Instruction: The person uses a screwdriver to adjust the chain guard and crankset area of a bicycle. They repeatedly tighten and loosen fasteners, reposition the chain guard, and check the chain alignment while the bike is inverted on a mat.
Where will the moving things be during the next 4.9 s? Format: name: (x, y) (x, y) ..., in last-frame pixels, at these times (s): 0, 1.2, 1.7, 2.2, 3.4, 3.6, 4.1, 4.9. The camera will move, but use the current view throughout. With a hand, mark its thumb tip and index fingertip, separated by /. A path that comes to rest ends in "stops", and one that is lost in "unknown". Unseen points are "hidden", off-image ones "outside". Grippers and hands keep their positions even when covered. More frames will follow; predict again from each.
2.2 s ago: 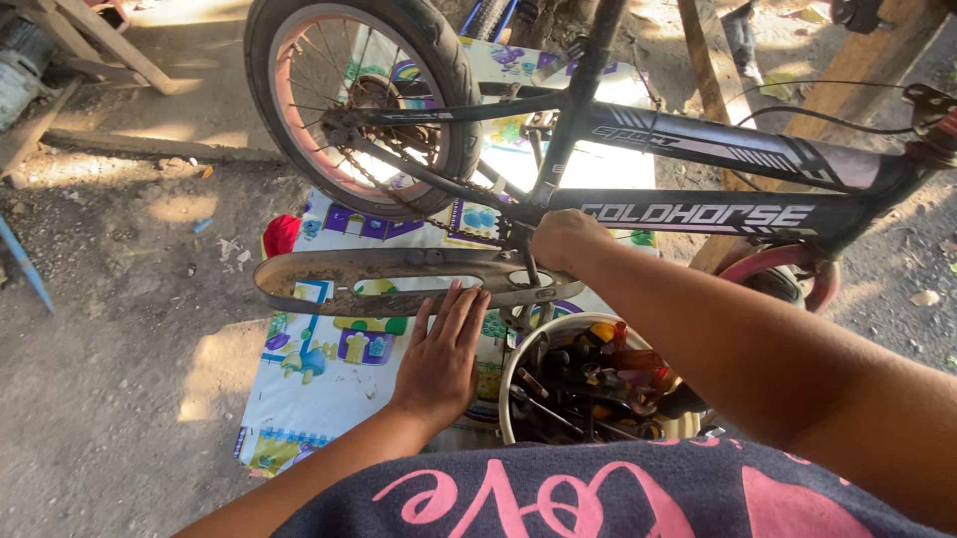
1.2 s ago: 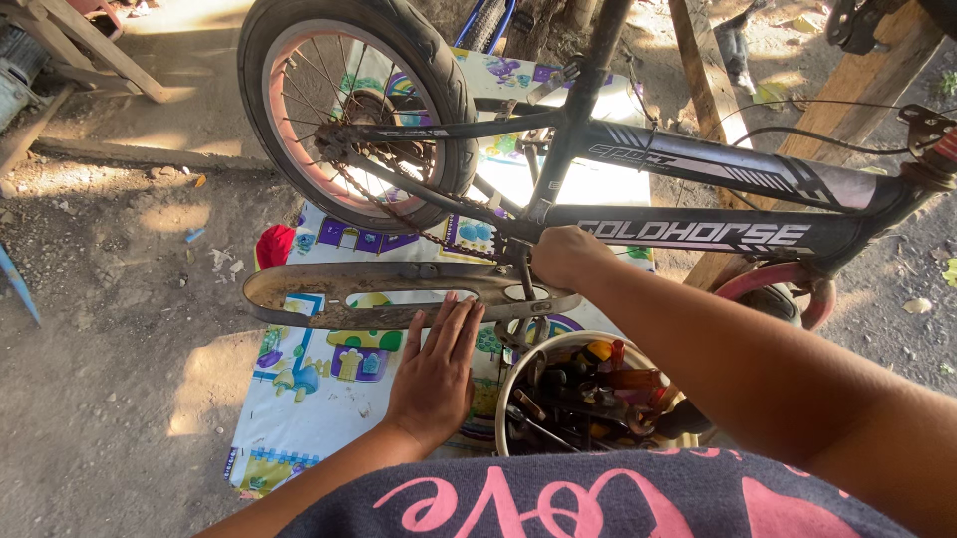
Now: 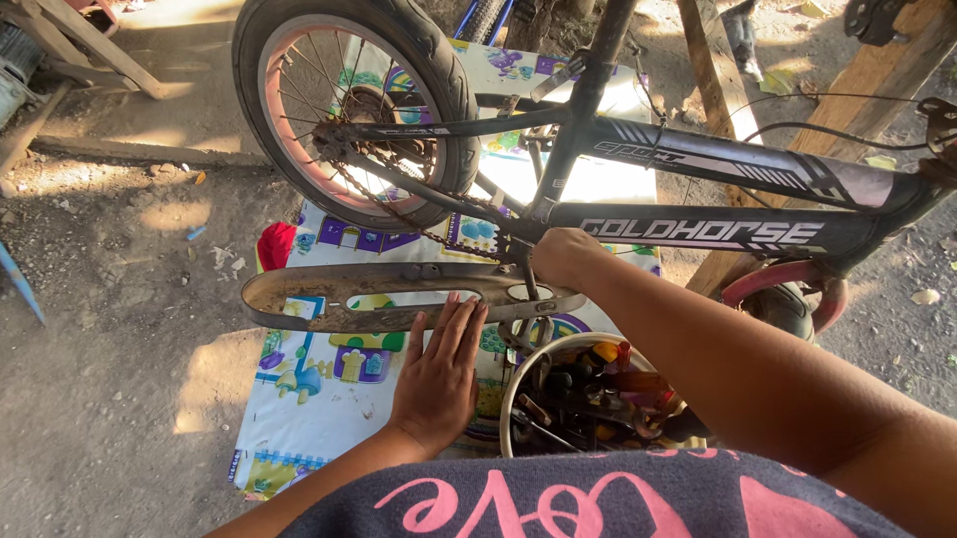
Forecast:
right hand: (557, 272)/(558, 277) (534, 257)/(546, 263) (534, 245)/(546, 270) (536, 253)/(550, 281) (555, 259)/(562, 270) (546, 251)/(563, 266) (549, 252)/(559, 277) (532, 241)/(544, 269)

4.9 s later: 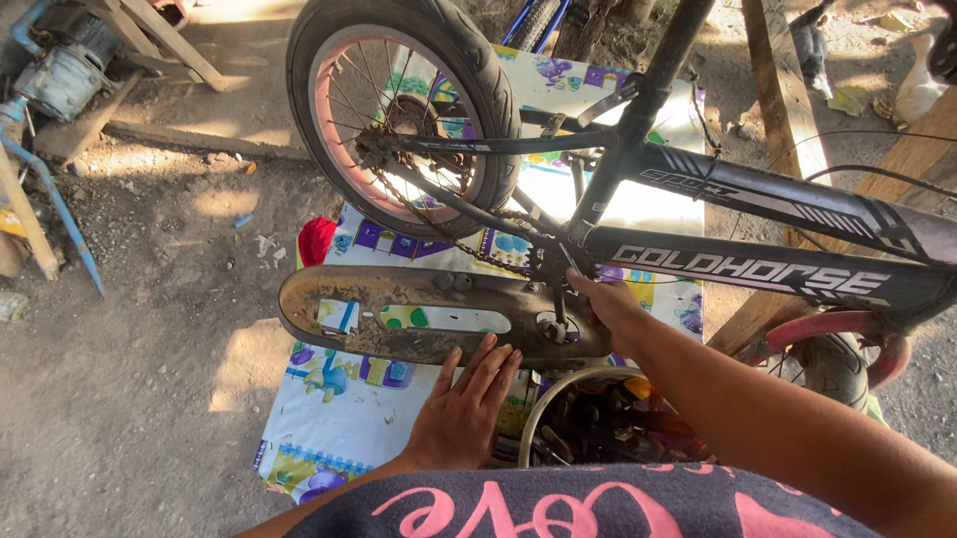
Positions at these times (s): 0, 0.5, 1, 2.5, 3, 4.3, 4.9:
dusty black chain guard: (446, 317) (440, 298) (422, 309) (446, 257) stops
screwdriver: (573, 265) (582, 290) (561, 248) (629, 244) (635, 263) (513, 313) (518, 311)
bicycle pedal and crank arm: (559, 321) (559, 321) (559, 321) (559, 321) (559, 321) (539, 342) (542, 343)
rusty bicycle chain: (456, 244) (456, 244) (456, 244) (536, 196) (547, 201) stops
left hand: (494, 416)/(512, 354) (520, 384)/(523, 310) (502, 408)/(514, 327) (542, 182)/(532, 189) (549, 189)/(546, 186) (532, 184)/(540, 197) (532, 185)/(538, 193)
right hand: (569, 270)/(579, 300) (579, 293)/(582, 310) (550, 256)/(548, 266) (662, 255)/(658, 256) (660, 280)/(649, 278) (511, 338)/(531, 346) (523, 336)/(536, 342)

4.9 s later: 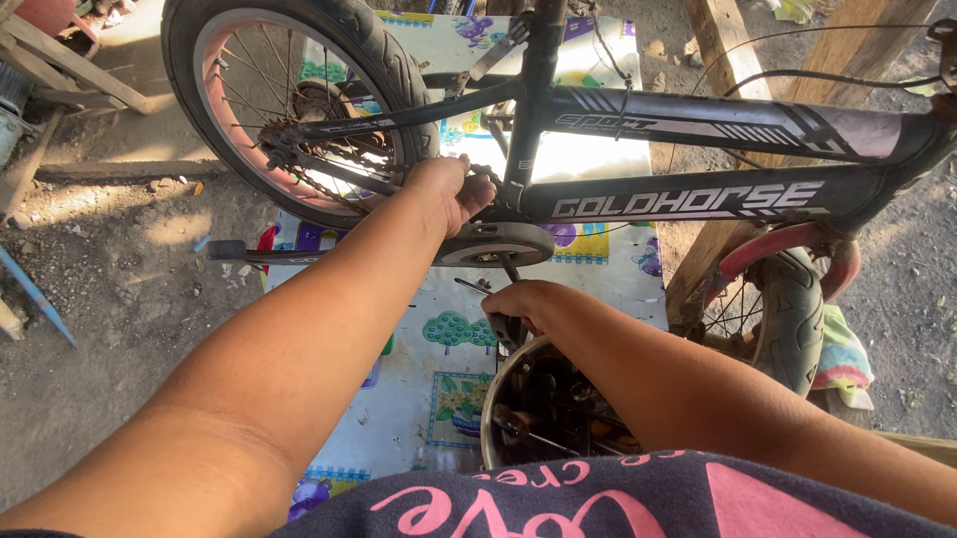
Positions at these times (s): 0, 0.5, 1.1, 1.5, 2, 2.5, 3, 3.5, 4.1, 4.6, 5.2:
dusty black chain guard: (381, 251) (381, 251) (381, 251) (381, 251) (383, 264) (377, 301) (380, 312) (375, 304) stops
screwdriver: (478, 290) (474, 296) (471, 294) (513, 265) (588, 214) (567, 243) (542, 260) hidden hidden hidden hidden
bicycle pedal and crank arm: (508, 318) (505, 321) (501, 314) (495, 343) stops
rusty bicycle chain: (481, 173) (480, 174) (462, 163) (477, 172) (397, 230) stops
left hand: (462, 159)/(471, 166) (472, 166)/(483, 171) (466, 179)/(478, 171) (477, 166)/(483, 168) (502, 211)/(474, 196) (541, 304)/(538, 303) (540, 285)/(551, 281) (515, 242)/(523, 263) (487, 252)/(479, 287) (486, 249)/(481, 281) (476, 251)/(473, 281)
right hand: (488, 314)/(502, 318) (474, 312)/(495, 327) (469, 312)/(505, 316) (574, 272)/(572, 275) (620, 218)/(603, 221) (597, 252)/(594, 263) (549, 268)/(551, 283) (513, 255)/(503, 260) (498, 259)/(471, 258) stops

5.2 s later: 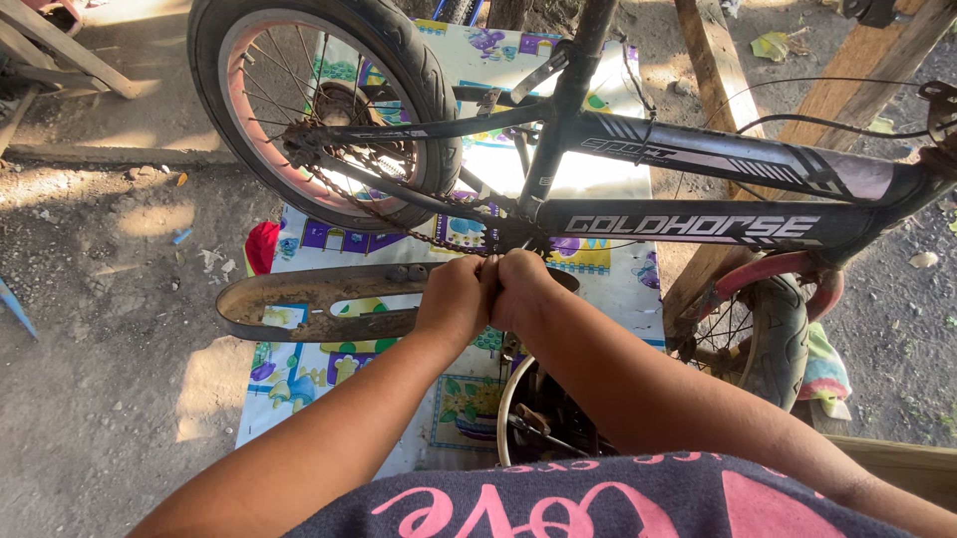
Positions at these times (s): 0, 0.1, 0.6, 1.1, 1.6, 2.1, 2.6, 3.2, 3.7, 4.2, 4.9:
dusty black chain guard: (392, 300) (396, 308) (401, 318) (407, 318) (406, 327) (406, 327) (412, 340) (461, 349) (446, 353) stops
screwdriver: hidden hidden (516, 252) (518, 253) (515, 250) (515, 245) (510, 248) (522, 261) (502, 279) (507, 281) (511, 269)
left hand: (497, 255)/(490, 285) (496, 261)/(482, 286) (470, 289)/(465, 278) (472, 281)/(472, 270) (475, 285)/(470, 278) (471, 281)/(474, 270) (497, 307)/(478, 272) (468, 329)/(456, 318) (494, 411)/(450, 329) (489, 410)/(445, 335) (483, 413)/(443, 336)
right hand: (500, 261)/(488, 259) (499, 263)/(492, 261) (509, 256)/(500, 264) (513, 255)/(500, 265) (507, 256)/(495, 266) (509, 248)/(496, 260) (508, 252)/(500, 266) (525, 257)/(519, 273) (507, 261)/(491, 264) (507, 254)/(488, 280) (510, 273)/(489, 277)

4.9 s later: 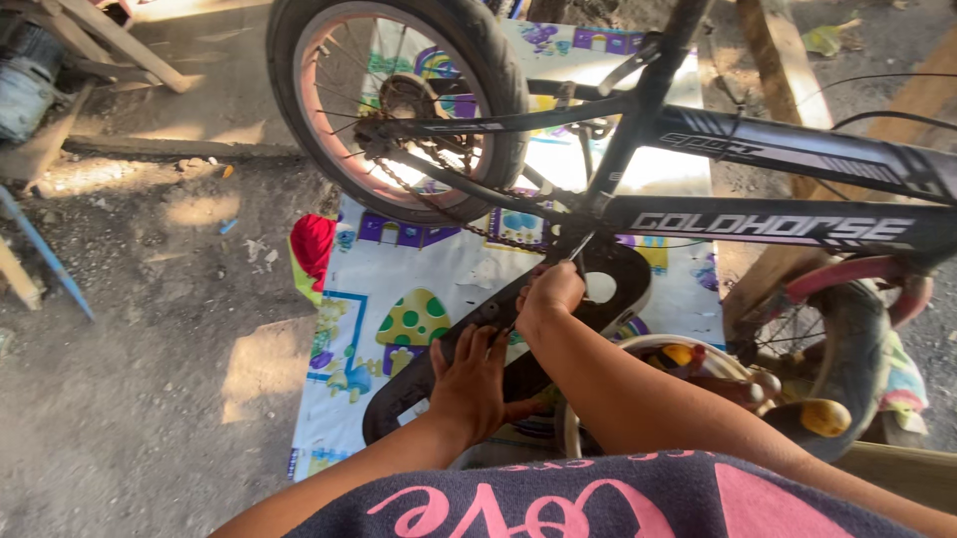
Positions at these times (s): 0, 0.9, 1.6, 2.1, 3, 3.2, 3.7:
dusty black chain guard: (501, 344) (495, 334) (495, 329) (500, 341) (472, 303) (483, 301) (510, 294)
screwdriver: (565, 263) (563, 261) (582, 248) (568, 282) (642, 276) (628, 279) (872, 145)
bicycle pedal and crank arm: hidden (576, 263) (576, 263) (576, 263) (576, 263) (576, 263) (563, 314)
black Goldhorse bicycle: (652, 175) (652, 175) (652, 175) (652, 175) (652, 175) (652, 175) (675, 170)
left hand: (541, 409)/(496, 330) (531, 412)/(497, 329) (531, 408)/(496, 329) (533, 415)/(498, 333) (475, 312)/(492, 293) (534, 330)/(537, 313) (555, 325)/(561, 331)
right hand: (563, 267)/(542, 272) (534, 262)/(541, 268) (547, 244)/(539, 249) (539, 268)/(554, 277) (640, 310)/(645, 310) (615, 319)/(638, 314) (818, 188)/(844, 196)

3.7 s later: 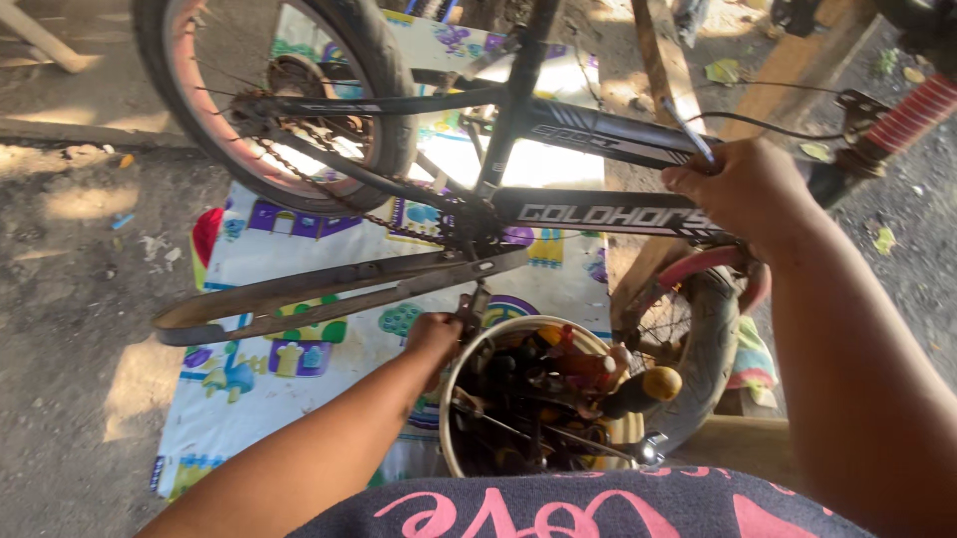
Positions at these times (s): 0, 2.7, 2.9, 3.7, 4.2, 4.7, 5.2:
dusty black chain guard: (344, 294) (344, 294) (344, 294) (344, 294) (292, 294) (308, 300) (314, 302)
screwdriver: (700, 146) hidden outside (590, 235) (439, 236) (447, 244) (454, 247)
bicycle pedal and crank arm: (471, 311) (488, 293) (484, 298) (462, 320) stops
left hand: (461, 321)/(468, 327) (491, 320)/(489, 299) (493, 317)/(488, 294) (437, 321)/(442, 324) (347, 279)/(369, 292) (367, 319)/(383, 328) (363, 325)/(382, 336)

